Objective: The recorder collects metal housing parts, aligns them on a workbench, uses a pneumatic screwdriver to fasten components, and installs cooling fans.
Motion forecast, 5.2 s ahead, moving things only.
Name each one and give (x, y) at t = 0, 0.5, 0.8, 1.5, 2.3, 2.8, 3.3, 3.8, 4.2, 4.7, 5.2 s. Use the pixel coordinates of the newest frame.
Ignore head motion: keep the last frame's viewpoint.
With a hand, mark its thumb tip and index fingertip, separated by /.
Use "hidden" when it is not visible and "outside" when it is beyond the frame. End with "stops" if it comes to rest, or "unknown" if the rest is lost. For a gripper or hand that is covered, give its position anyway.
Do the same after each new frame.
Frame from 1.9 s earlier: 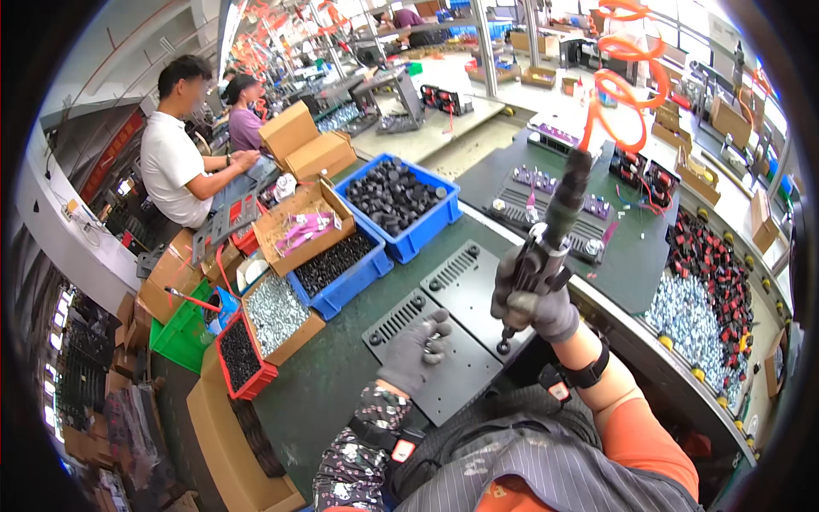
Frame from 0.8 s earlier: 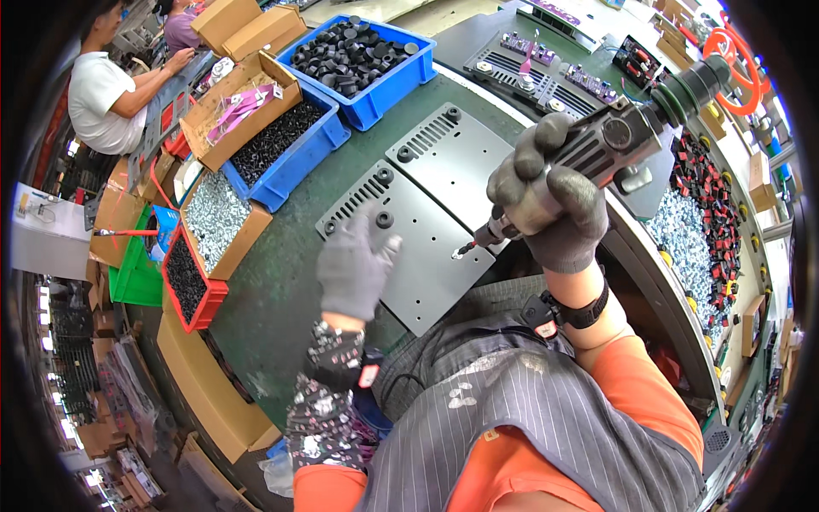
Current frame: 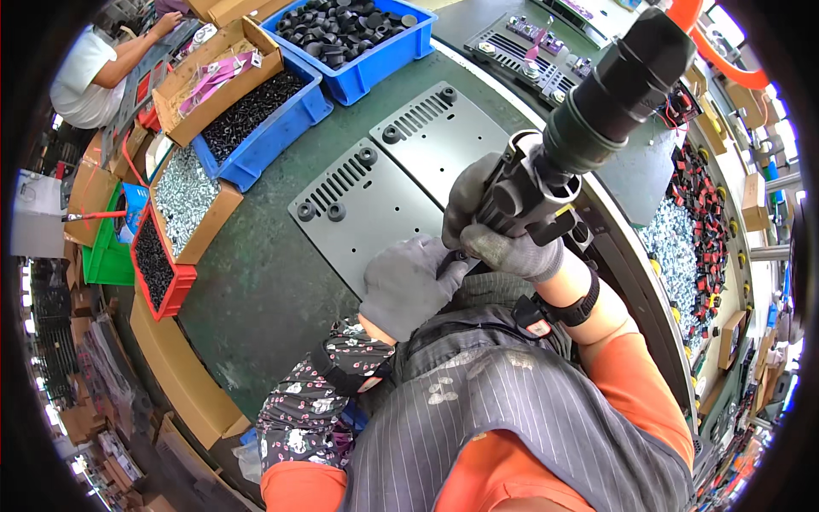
pneumatic screwdriver: (544, 173) (503, 150) (593, 154) (554, 162) (553, 196) (436, 264) (385, 265) (420, 268) (420, 294) (408, 284) (407, 286)
left hand: (466, 265)/(448, 251) (424, 221)/(414, 208) (359, 226)/(380, 215) (364, 244)/(384, 233) (378, 304)/(368, 280) (410, 323)/(391, 314) (412, 320)/(390, 312) (427, 308)/(384, 265) (327, 254)/(323, 228) (144, 193)/(151, 175) (149, 258)/(138, 245)
right hand: (459, 232)/(467, 196) (461, 237)/(449, 189) (496, 224)/(488, 141) (467, 220)/(464, 131) (485, 265)/(472, 198) (367, 337)/(359, 306) (356, 337)/(333, 301) (526, 234)/(334, 259) (394, 308)/(382, 294) (400, 310)/(391, 283) (400, 311)/(387, 280)

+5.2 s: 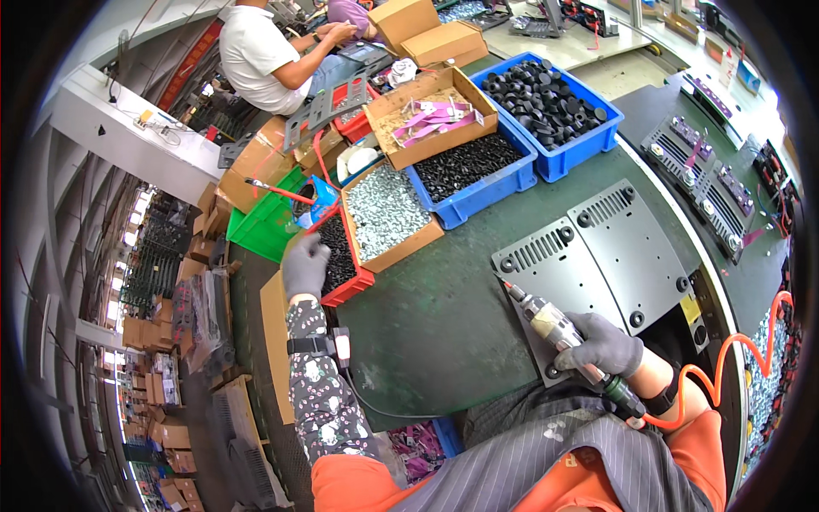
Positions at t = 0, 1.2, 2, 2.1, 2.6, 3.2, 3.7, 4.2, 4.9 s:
pneumatic screwdriver: (571, 348) (567, 349) (644, 400) (653, 408) (660, 425) (655, 413) (657, 407) (659, 417) (607, 398)
grey L-shaped metal housing: (563, 288) (563, 288) (563, 288) (563, 288) (563, 288) (555, 309) (553, 307) (568, 307) (569, 297)
small black screw: hidden hidden (578, 314) (593, 320) (629, 356) (631, 338) (631, 335) (625, 351) (585, 335)
left hand: (327, 250)/(317, 234) (294, 259)/(299, 253) (562, 308)/(581, 304) (582, 309)/(599, 307) (630, 341)/(633, 347) (524, 296)/(535, 279) (517, 285)/(531, 278) (529, 296)/(553, 293) (523, 310)/(548, 312)
right hand: (561, 367)/(555, 339) (552, 363)/(552, 338) (635, 438)/(627, 390) (641, 446)/(637, 392) (651, 458)/(650, 413) (647, 435)/(649, 397) (649, 428)/(651, 391) (648, 446)/(649, 400) (598, 433)/(590, 382)

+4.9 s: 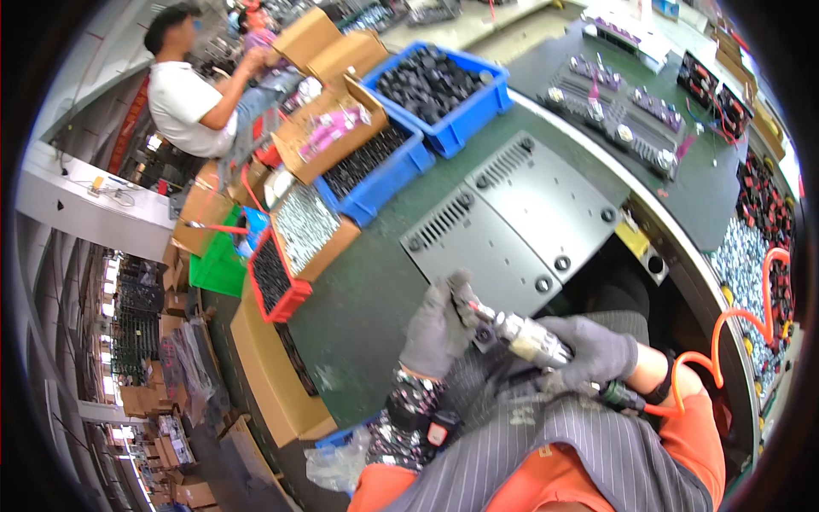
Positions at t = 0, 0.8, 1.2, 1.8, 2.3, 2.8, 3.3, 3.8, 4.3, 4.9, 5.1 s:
pneumatic screwdriver: (548, 351) (541, 339) (564, 320) (636, 327) (615, 326) (615, 326) (647, 315) (605, 319) (606, 318) (615, 306) (607, 308)
grey L-shaped metal housing: (480, 259) (480, 259) (480, 259) (489, 240) (487, 239) (498, 240) (496, 227) (495, 227) (495, 227) (502, 226) (504, 226)
small black screw: (504, 292) (436, 282) (469, 245) (536, 221) (522, 241) (525, 240) (569, 202) (518, 232) stops
left hand: (434, 282)/(460, 278) (442, 316)/(470, 312) (488, 359)/(475, 352) (503, 267)/(470, 259) (505, 259)/(479, 244) (505, 259)/(482, 246) (507, 254)/(483, 232) (506, 244)/(476, 234) (510, 241)/(482, 235) (510, 242)/(487, 233) (507, 244)/(488, 230)
right hand: (546, 389)/(526, 338) (542, 373)/(517, 328) (563, 353)/(545, 315) (645, 377)/(611, 319) (617, 371)/(597, 323) (614, 373)/(593, 320) (648, 388)/(622, 307) (603, 366)/(584, 304) (605, 367)/(583, 304) (623, 356)/(590, 304) (607, 362)/(591, 303)

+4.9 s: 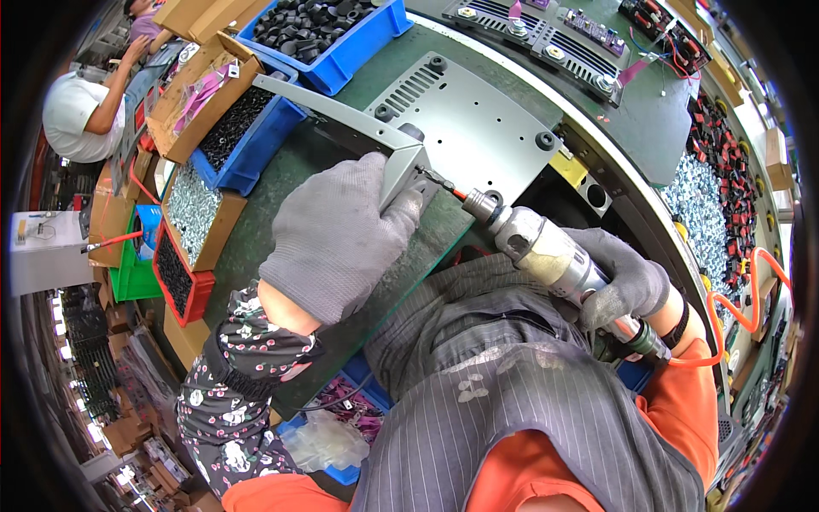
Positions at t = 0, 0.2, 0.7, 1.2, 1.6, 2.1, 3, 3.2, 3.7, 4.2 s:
pneumatic screwdriver: (561, 262) (546, 267) (573, 284) (585, 294) (598, 293) (604, 290) (652, 267) (668, 260) (635, 190) (635, 190)
grey L-shaped metal housing: (401, 170) (403, 170) (401, 169) (399, 171) (396, 173) (395, 171) (397, 195) (397, 195) (388, 205) (373, 191)
left hand: (411, 191)/(381, 182) (408, 194)/(383, 179) (403, 196)/(380, 180) (406, 193)/(373, 180) (400, 197)/(370, 180) (408, 197)/(372, 179) (165, 245)/(167, 240) (155, 263)/(145, 250) (384, 336)/(353, 291) (292, 322)/(270, 310)
right hand: (577, 330)/(527, 259) (557, 334)/(528, 257) (581, 330)/(526, 269) (563, 332)/(520, 263) (569, 337)/(517, 260) (560, 320)/(516, 259) (649, 297)/(642, 270) (644, 265)/(637, 259) (642, 206)/(621, 219) (563, 240)/(552, 236)

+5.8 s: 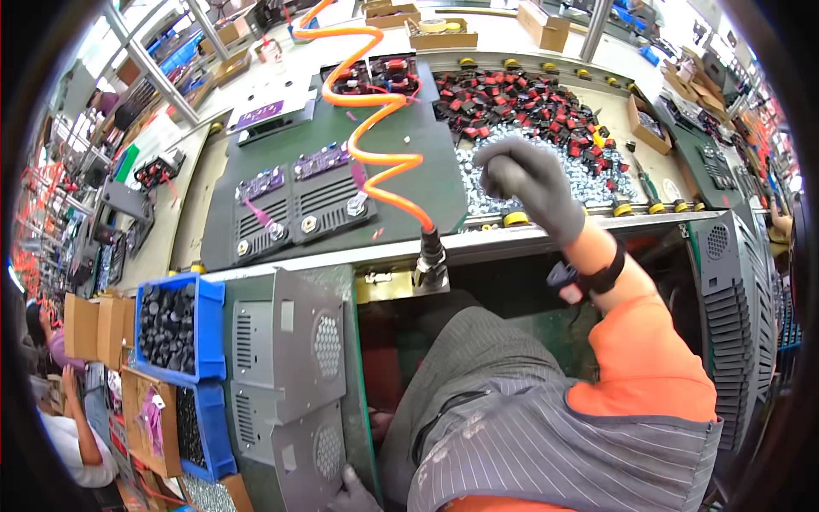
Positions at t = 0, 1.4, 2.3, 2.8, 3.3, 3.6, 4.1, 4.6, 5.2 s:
grey L-shaped metal housing: (292, 346) (292, 346) (292, 346) (292, 346) (292, 346) (292, 346) (327, 355) (332, 354) (272, 341)
black and red switch socket: hidden hidden hidden (425, 417) (328, 295) (306, 310) (303, 303) (301, 291) (295, 298)
black and red switch socket: hidden hidden hidden hidden outside (211, 405) hidden hidden (211, 423)
left hand: (346, 468)/(324, 458) (390, 470)/(387, 451) (388, 459)/(388, 442) (378, 400)/(405, 364) outside/(315, 511) (239, 393)/(225, 386) (313, 321)/(274, 334) (297, 308)/(275, 333) (133, 375)/(193, 334)
right hand: (493, 175)/(480, 170) (479, 143)/(473, 122) (481, 118)/(483, 114) (442, 420)/(412, 409) (338, 321)/(314, 283) (325, 325)/(311, 292) (320, 311)/(303, 296) (312, 293)/(288, 265) (247, 418)/(182, 374)

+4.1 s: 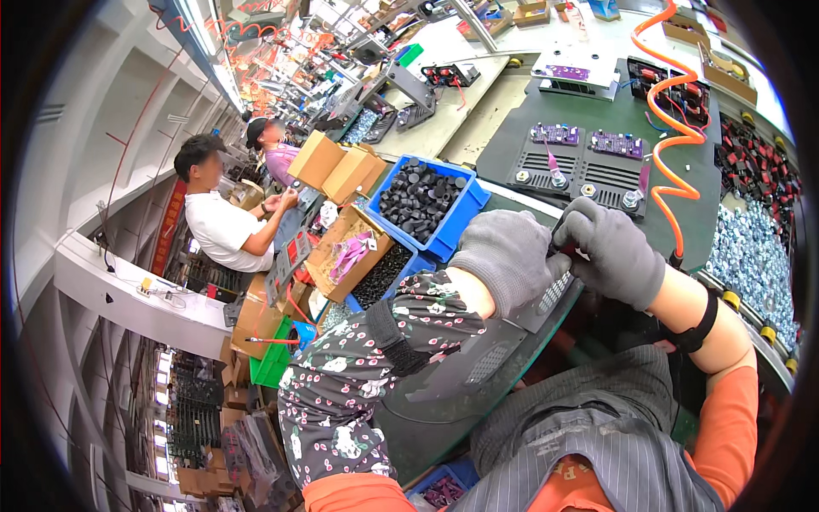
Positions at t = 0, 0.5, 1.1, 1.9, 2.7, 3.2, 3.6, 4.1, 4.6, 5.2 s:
grey L-shaped metal housing: (467, 358) (467, 358) (467, 358) (450, 328) (459, 318) (454, 316) (466, 329) stops
grey L-shaped metal housing: (544, 297) (546, 300) (507, 261) stops
black and red switch socket: hidden hidden (461, 276) (482, 345) (464, 347) (472, 334) (478, 334) hidden hidden hidden
left hand: (566, 263)/(527, 253) (560, 246)/(529, 253) (439, 209)/(479, 213) (451, 368)/(443, 342) (479, 368)/(446, 357) (477, 351)/(450, 354) (321, 360)/(335, 350) (397, 472)/(396, 477) (430, 438)/(428, 440) (409, 423)/(406, 420)
right hand: (572, 259)/(570, 241) (575, 243)/(570, 212) (490, 290)/(471, 232) (512, 365)/(482, 345) (497, 361)/(467, 348) (491, 344)/(493, 314) (482, 338)/(496, 306) (514, 307)/(520, 265) (496, 293)/(515, 267) (542, 266)/(547, 233)

